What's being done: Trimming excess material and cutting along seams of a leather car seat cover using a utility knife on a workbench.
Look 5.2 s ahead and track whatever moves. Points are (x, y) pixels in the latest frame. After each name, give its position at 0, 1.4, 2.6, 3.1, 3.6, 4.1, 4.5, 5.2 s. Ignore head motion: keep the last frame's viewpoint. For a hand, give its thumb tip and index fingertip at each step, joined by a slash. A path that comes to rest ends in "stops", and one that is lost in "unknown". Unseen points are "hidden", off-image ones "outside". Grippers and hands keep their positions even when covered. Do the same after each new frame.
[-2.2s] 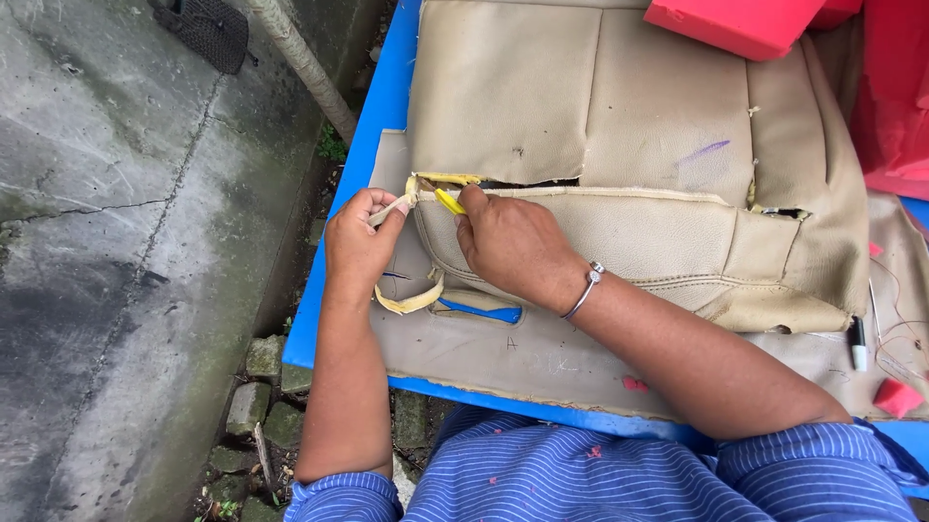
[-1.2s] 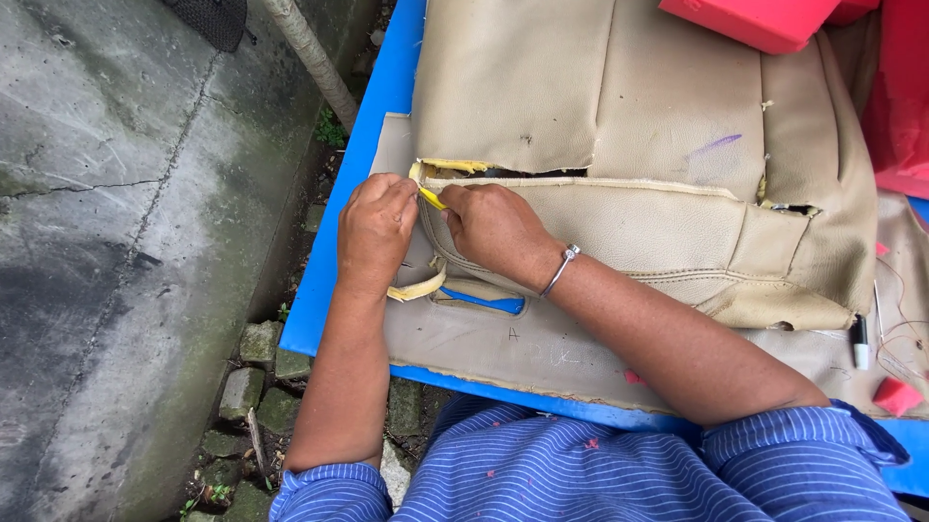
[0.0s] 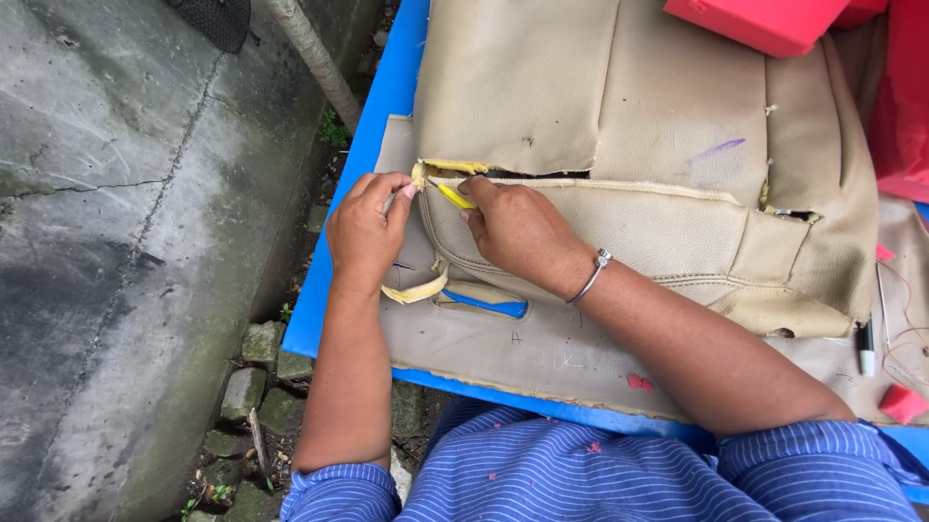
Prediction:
yellow utility knife: (456, 197) (467, 227) (739, 173) (755, 221) (742, 230) (730, 212) (755, 237) (777, 196)
beige leather seat cover: (646, 157) (646, 157) (628, 150) (631, 167) (625, 165) (626, 163) (635, 165) (625, 163)
foam-backed leather strip: (412, 293) (405, 301) (376, 261) stops
left hand: (410, 187)/(410, 182) (372, 185)/(365, 187) (523, 241)/(506, 149) (386, 224)/(374, 195) (456, 177)/(465, 156) (461, 279)/(455, 230) (561, 269)/(561, 217) (628, 208)/(627, 205)
right hand: (471, 213)/(468, 191) (486, 232)/(480, 228) (710, 200)/(727, 180) (749, 256)/(736, 227) (739, 259)/(729, 240) (725, 241)/(718, 217) (744, 271)/(727, 247) (741, 239)/(753, 219)

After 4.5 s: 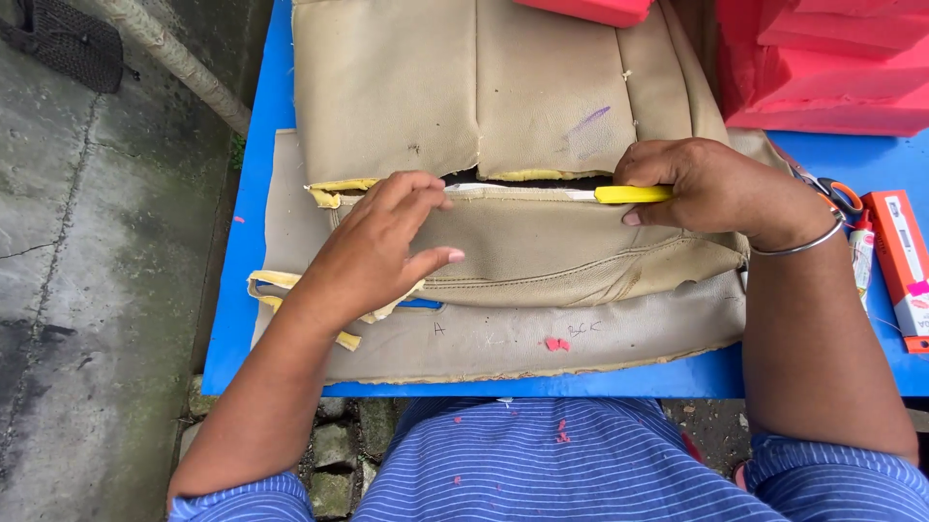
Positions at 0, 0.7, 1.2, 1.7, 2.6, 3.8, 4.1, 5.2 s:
yellow utility knife: (633, 193) (645, 152) (683, 129) (697, 136) (664, 137) (695, 136) stops
long needle with thread: hidden hidden hidden hidden hidden (748, 215) (766, 223) (688, 193)
left hand: (458, 257)/(448, 207) (517, 187)/(516, 184) (495, 169)/(490, 177) (491, 193)/(490, 188) (603, 200)/(594, 184) (610, 195)/(598, 179) (609, 195)/(604, 172) (630, 200)/(641, 182)
right hand: (629, 227)/(610, 207) (622, 198)/(628, 177) (646, 156)/(651, 153) (686, 154)/(684, 148) (664, 169)/(659, 116) (759, 245)/(759, 237) (788, 265)/(784, 253) (705, 221)/(696, 215)

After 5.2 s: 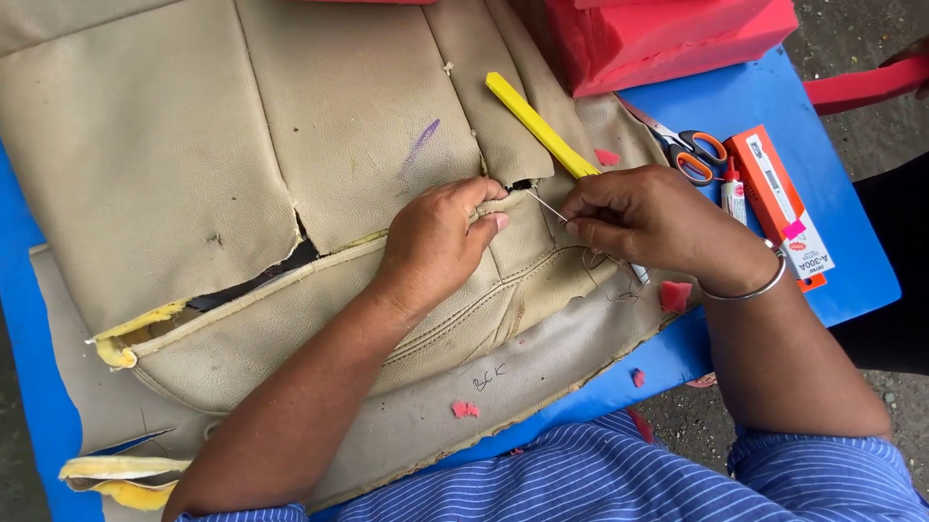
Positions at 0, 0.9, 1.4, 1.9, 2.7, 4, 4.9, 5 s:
long needle with thread: (550, 207) (530, 211) (558, 215) (538, 219) (535, 217) (527, 187) (524, 203) (525, 219)
right hand: (576, 230)/(566, 224) (557, 236)/(549, 226) (557, 213)/(552, 209) (558, 238)/(552, 238) (556, 235)/(550, 232) (545, 214)/(542, 208) (554, 224)/(552, 218) (555, 236)/(552, 233)

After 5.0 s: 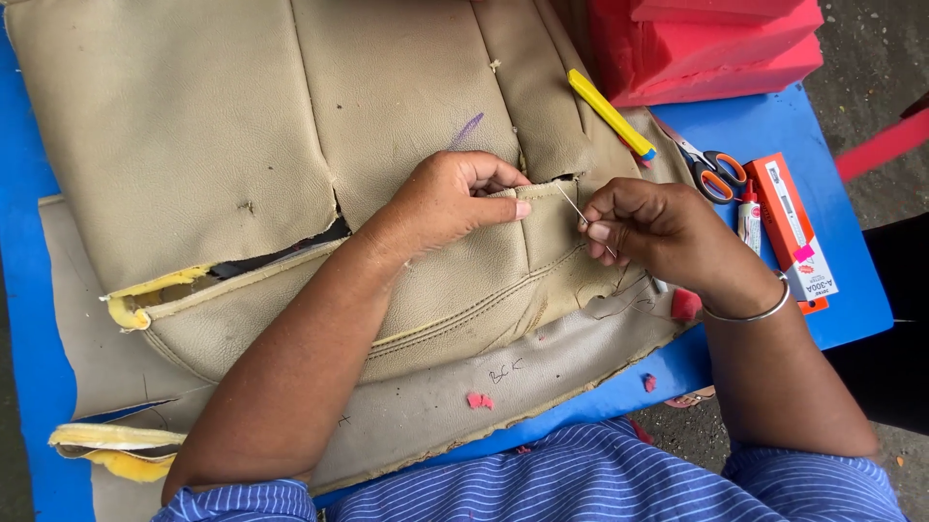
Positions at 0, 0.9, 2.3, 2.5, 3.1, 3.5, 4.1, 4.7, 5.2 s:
yellow utility knife: (611, 115) (611, 115) (513, 145) (516, 142) (517, 208) (529, 221) (510, 190) (529, 210) (512, 193)
long needle with thread: (576, 210) (576, 283) stops
left hand: (523, 212)/(532, 182) (505, 225)/(501, 207) (412, 250)/(408, 208) (419, 246)/(410, 212) (417, 229)/(408, 259) (443, 258)/(411, 226) (425, 227)/(421, 211) (435, 249)/(427, 270) (393, 223)/(387, 220)
right hand: (589, 234)/(586, 232) (620, 185)/(626, 190) (555, 155)/(542, 167) (549, 165)/(530, 161) (495, 224)/(518, 218) (498, 230)/(527, 229) (506, 205)/(515, 200) (510, 232)/(530, 230) (504, 216)/(508, 202)

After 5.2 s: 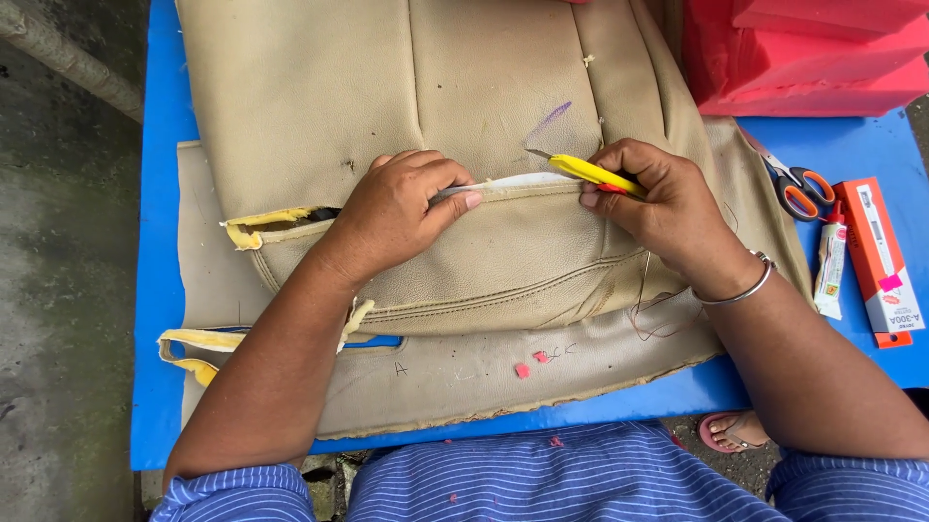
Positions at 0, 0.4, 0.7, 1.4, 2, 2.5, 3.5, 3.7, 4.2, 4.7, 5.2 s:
yellow utility knife: (595, 174) (600, 170) (608, 165) (601, 165) (581, 174) (564, 187) (590, 178) (592, 177) (578, 168) (551, 192) (545, 197)
left hand: (475, 195)/(469, 192) (389, 224)/(393, 222) (363, 232)/(374, 205) (329, 179)/(339, 173) (288, 205)/(286, 196) (416, 174)/(413, 173) (450, 134)/(445, 180) (488, 178)/(491, 160) (489, 207)/(490, 183) (487, 213)/(486, 185) (489, 220)/(485, 191)
right hand: (578, 202)/(585, 189) (583, 199)/(589, 183) (592, 194)/(596, 183) (586, 197)/(592, 183) (582, 196)/(581, 179) (562, 201)/(558, 178) (578, 198)/(577, 186) (580, 198)/(577, 186) (595, 181)/(576, 148) (597, 196)/(563, 184) (612, 190)/(547, 184)

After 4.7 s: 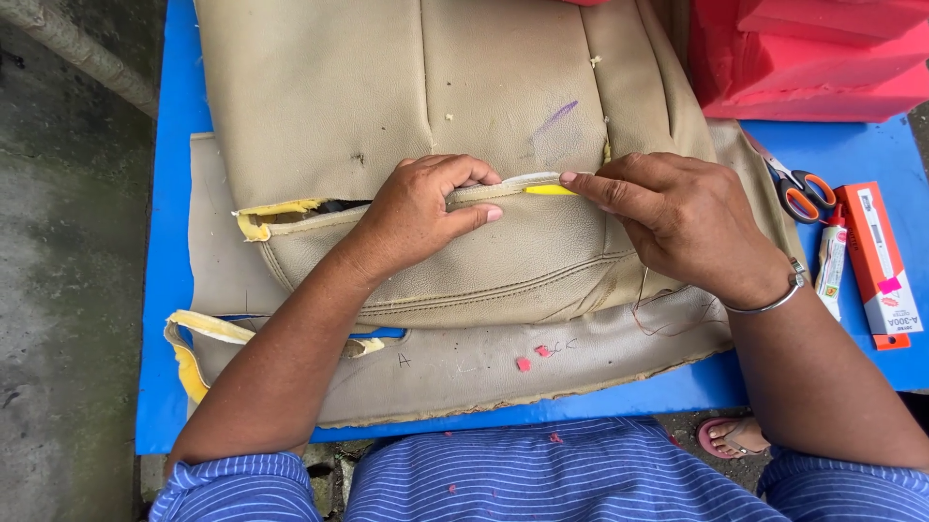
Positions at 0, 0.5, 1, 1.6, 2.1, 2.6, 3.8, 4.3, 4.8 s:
yellow utility knife: (559, 188) (553, 194) (568, 176) (566, 177) (552, 188) (570, 183) (590, 179) stops
left hand: (495, 209)/(494, 181) (497, 217)/(493, 188) (475, 262)/(484, 175) (490, 190)/(488, 183) (496, 192)/(490, 186) (494, 193)/(488, 191) (537, 206)/(520, 182) stops
right hand: (604, 193)/(571, 180) (619, 188)/(555, 181) (630, 170)/(581, 163) (621, 174)/(577, 165) (605, 179)/(564, 172) (640, 171)/(588, 167) (639, 161)/(604, 159) stops

